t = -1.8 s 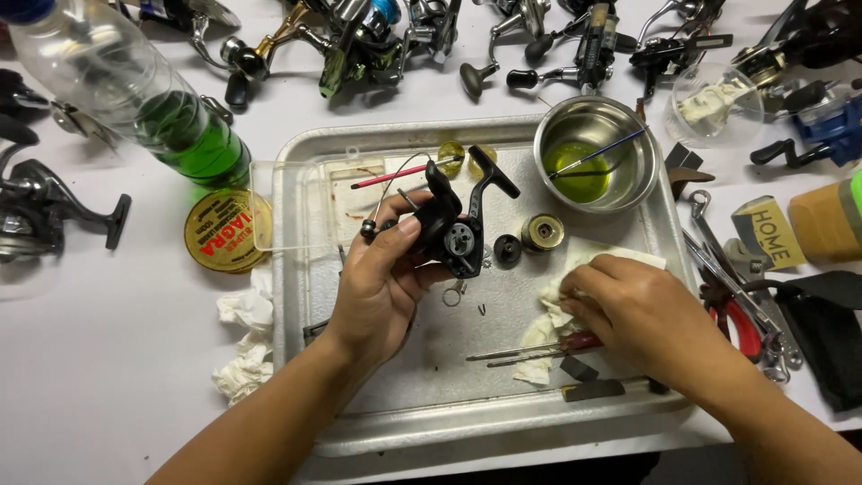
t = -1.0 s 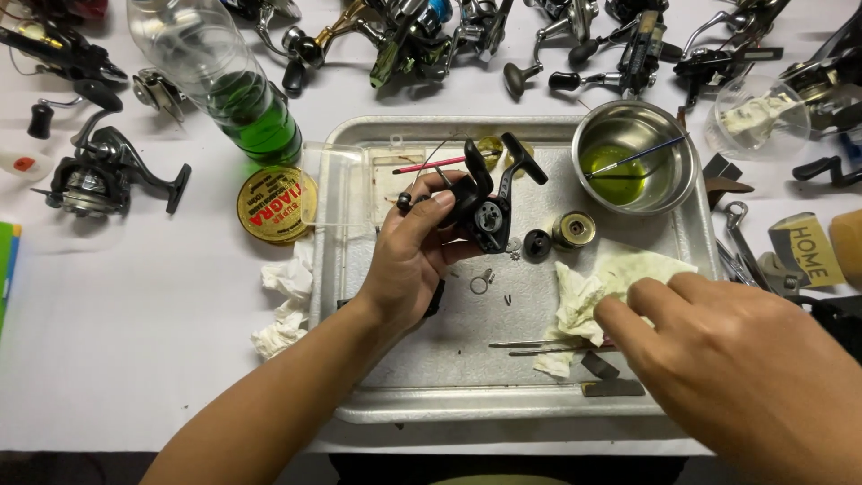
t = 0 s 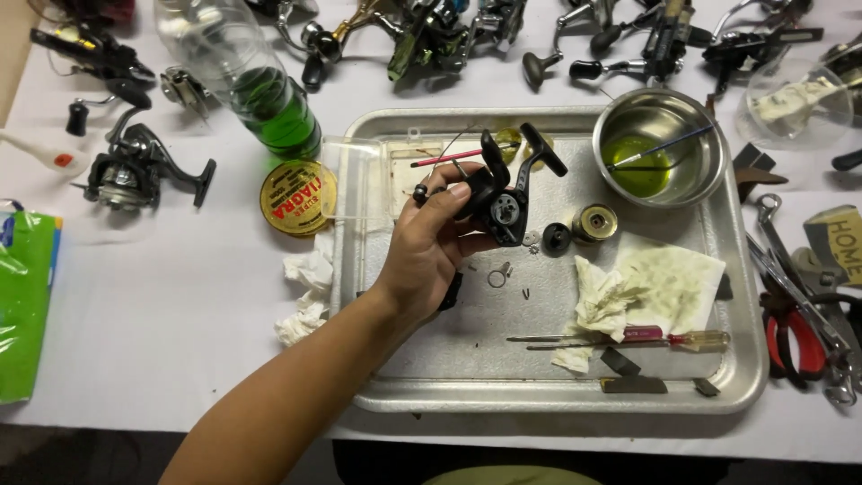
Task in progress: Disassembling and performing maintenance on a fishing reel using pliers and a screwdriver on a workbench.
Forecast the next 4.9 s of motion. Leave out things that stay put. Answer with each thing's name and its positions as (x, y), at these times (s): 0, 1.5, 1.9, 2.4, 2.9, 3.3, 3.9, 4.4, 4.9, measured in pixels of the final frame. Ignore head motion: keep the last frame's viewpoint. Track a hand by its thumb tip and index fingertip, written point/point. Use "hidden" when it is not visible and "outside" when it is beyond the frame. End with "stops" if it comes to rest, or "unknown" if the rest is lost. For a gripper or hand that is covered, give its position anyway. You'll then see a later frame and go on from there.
black spinning reel body: (496, 202) (489, 186) (493, 194) (491, 189) (484, 179) (484, 183) (483, 194) (486, 195) (492, 199)
left hand: (459, 189)/(476, 174) (465, 202)/(441, 174) (461, 199)/(439, 188) (431, 192)/(461, 146) (393, 168)/(458, 139) (401, 172)/(459, 138) (411, 181)/(459, 143) (416, 181)/(463, 147) (422, 182)/(467, 151)

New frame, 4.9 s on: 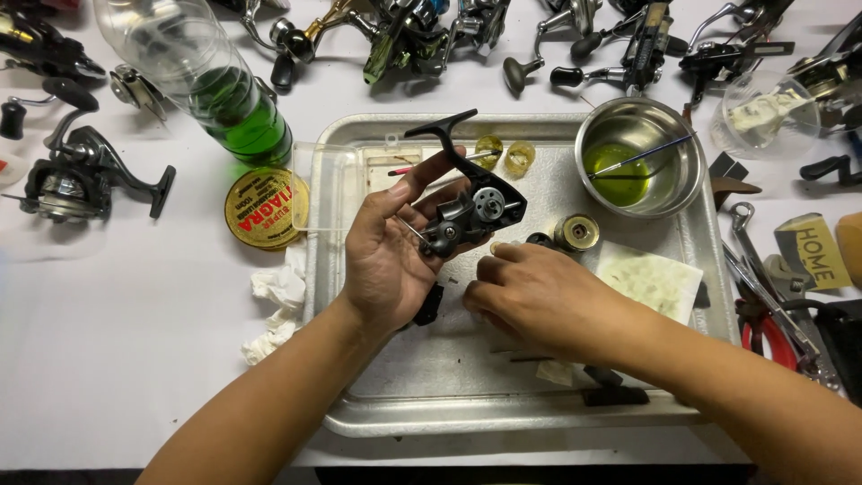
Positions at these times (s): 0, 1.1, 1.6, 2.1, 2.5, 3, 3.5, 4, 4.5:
black spinning reel body: (478, 207) (498, 251) (498, 265) (505, 256) (510, 260) (514, 263) (520, 257) (512, 276) (506, 287)
small metal ring with tab: hidden (541, 306) (517, 261) (523, 254) (530, 256) (532, 259) (538, 252) (525, 271) (519, 284)
left hand: (405, 189)/(452, 156) (451, 209)/(484, 190) (465, 218)/(498, 205) (463, 211)/(502, 204) (470, 228)/(494, 209) (478, 235)/(497, 210) (486, 254)/(506, 215) (506, 279)/(519, 259) (506, 282)/(515, 267)
right hand: (471, 309)/(480, 305) (549, 314)/(555, 307) (528, 274)/(530, 272) (555, 268)/(555, 260) (542, 279)/(542, 248) (558, 273)/(556, 254) (549, 284)/(552, 235) (538, 297)/(542, 252) (535, 301)/(535, 266)

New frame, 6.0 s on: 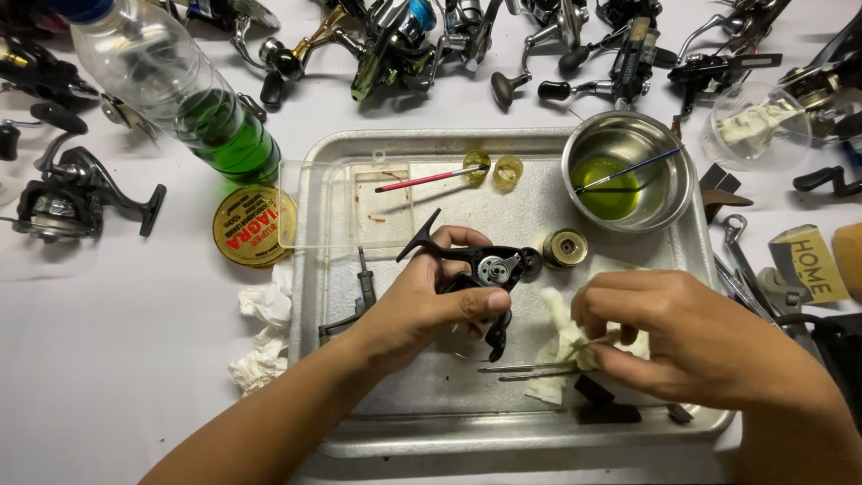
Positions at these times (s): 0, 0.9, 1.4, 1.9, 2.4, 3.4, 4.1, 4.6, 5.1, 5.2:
black spinning reel body: (488, 273) (484, 271) (473, 267) (476, 277) (480, 283) (479, 286) (480, 288) (481, 291) (486, 304) (487, 305)
small metal ring with tab: (497, 268) (497, 263) (483, 256) (488, 269) (491, 276) (489, 279) (491, 280) (493, 282) (499, 299) (500, 300)
crumpled stained tissue: (571, 334) (542, 345) (569, 327) stops
left hand: (502, 298)/(487, 250) (524, 333)/(477, 241) (443, 228)/(476, 237) (457, 243)/(482, 247) (465, 248)/(486, 256) (452, 240)/(485, 255) (455, 240)/(488, 258) (461, 247)/(490, 262) (473, 275)/(497, 272) (473, 275)/(497, 272)
right hand: (585, 348)/(605, 346) (527, 350)/(528, 333) (611, 331)/(624, 318) (591, 313)/(609, 298) (590, 288)/(605, 265) (581, 264)/(592, 263) (575, 268)/(584, 268) (574, 273)/(586, 270) stops

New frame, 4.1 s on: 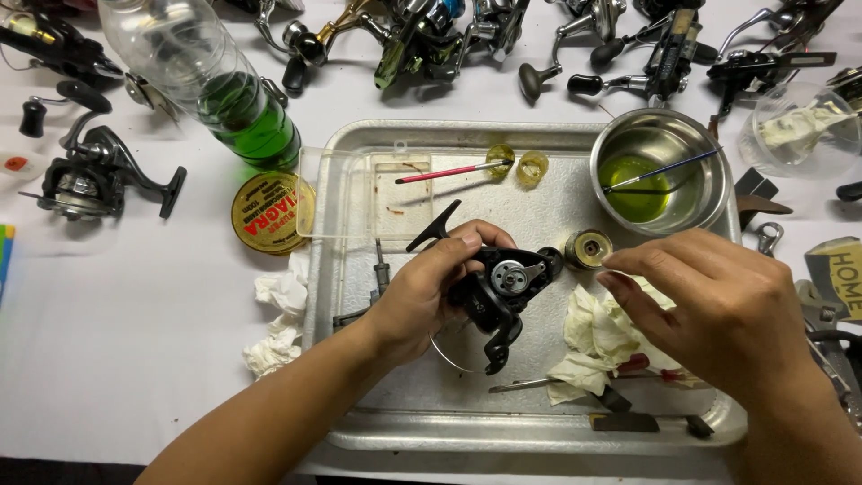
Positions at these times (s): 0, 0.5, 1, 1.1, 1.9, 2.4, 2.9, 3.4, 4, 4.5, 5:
black spinning reel body: (501, 286) (502, 288) (508, 303) (510, 304) (498, 281) (495, 277) (498, 280) (503, 283) (506, 284) (515, 330) (517, 334)
small metal ring with tab: (513, 278) (515, 280) (522, 298) (523, 299) (510, 272) (507, 267) (511, 272) (516, 275) (519, 276) hidden hidden
tiny V-shaped spring: hidden hidden hidden hidden hidden hidden hidden hidden hidden (569, 311) (552, 309)
left hand: (477, 235)/(511, 254) (483, 242)/(512, 259) (497, 272)/(520, 270) (497, 272)/(521, 270) (486, 248)/(505, 253) (481, 245)/(501, 247) (484, 248)/(507, 249) (495, 257)/(510, 257) (503, 257)/(514, 254) (551, 320)/(567, 305) (550, 323)/(562, 313)
right hand: (602, 269)/(611, 269) (601, 275)/(613, 272) (602, 280)/(613, 275) (602, 280)/(615, 276) (592, 283)/(603, 275) (529, 315)/(522, 314) (522, 315)/(538, 325) (576, 355)/(565, 334) (583, 314)/(575, 294) (575, 319)/(577, 305) (557, 315)/(555, 304)

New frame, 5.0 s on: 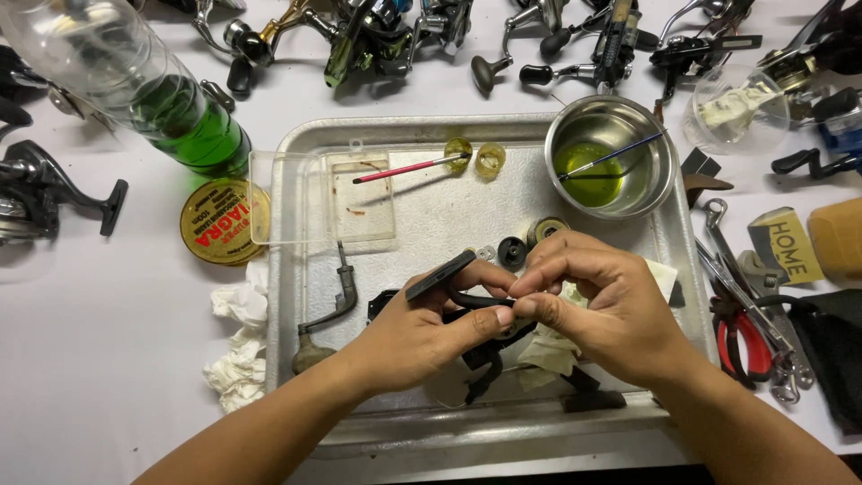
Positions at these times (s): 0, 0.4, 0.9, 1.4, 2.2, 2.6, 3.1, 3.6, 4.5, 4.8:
dark needle-nose pliers: hidden hidden hidden hidden hidden hidden (747, 327) (760, 328) (812, 287) (754, 288)
left hand: (510, 312)/(522, 302) (513, 315)/(521, 309) (501, 299)/(509, 293) (496, 292)/(507, 286) (508, 307)/(513, 311) (495, 292)/(499, 295) (489, 285)/(494, 289) stops
right hand: (517, 304)/(515, 294) (515, 306)/(514, 296) (538, 287)/(540, 279) (542, 296)/(545, 286) (512, 317)/(513, 307) (683, 250)/(665, 249) (740, 353)/(756, 353) (780, 346)/(776, 363) outside/(790, 265) (776, 321)/(739, 338)

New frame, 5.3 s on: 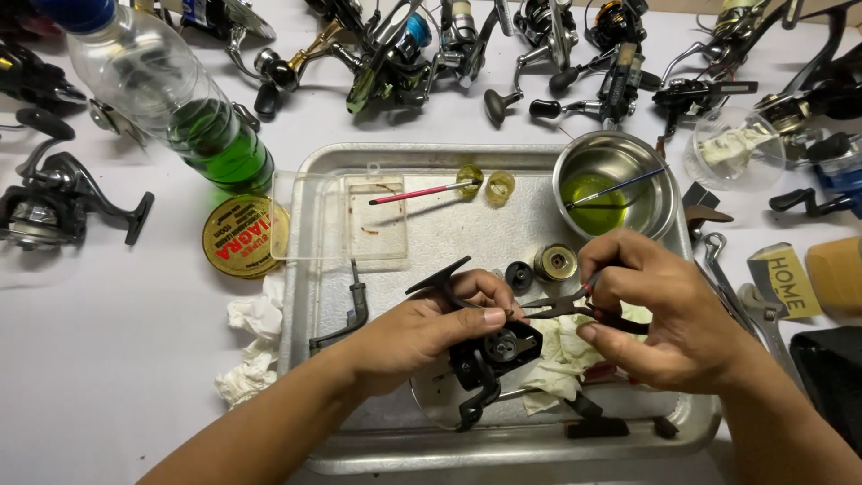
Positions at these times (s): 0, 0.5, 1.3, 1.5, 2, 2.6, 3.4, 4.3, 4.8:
black spinning reel body: (490, 350) (491, 355) (490, 367) (490, 368) (490, 368) (491, 371) (489, 372) (491, 365) (487, 348)
small metal ring with tab: (505, 346) (508, 352) (508, 365) (508, 366) (508, 368) (507, 370) (506, 370) (507, 360) (503, 342)
tiny V-shaped spring: (520, 318) (513, 320) (517, 336) (517, 337) (519, 337) (519, 339) (517, 339) (515, 327) (510, 319)
dark needle-nose pliers: (571, 306) (560, 316) (562, 325) (562, 327) (563, 328) (563, 330) (561, 328) (559, 322) (554, 318)
left hand: (503, 315)/(510, 316) (504, 323)/(511, 323) (510, 340)/(514, 340) (509, 340)/(515, 340) (511, 342)/(514, 342) (511, 344)/(516, 344) (511, 344)/(515, 344) (509, 331)/(515, 332) (499, 307)/(510, 316)
right hand: (586, 331)/(609, 322) (570, 333)/(599, 329) (572, 344)/(604, 337) (570, 344)/(604, 336) (574, 341)/(609, 336) (572, 343)/(607, 337) (569, 339)/(604, 336) (565, 332)/(602, 336) (562, 329)/(602, 335)

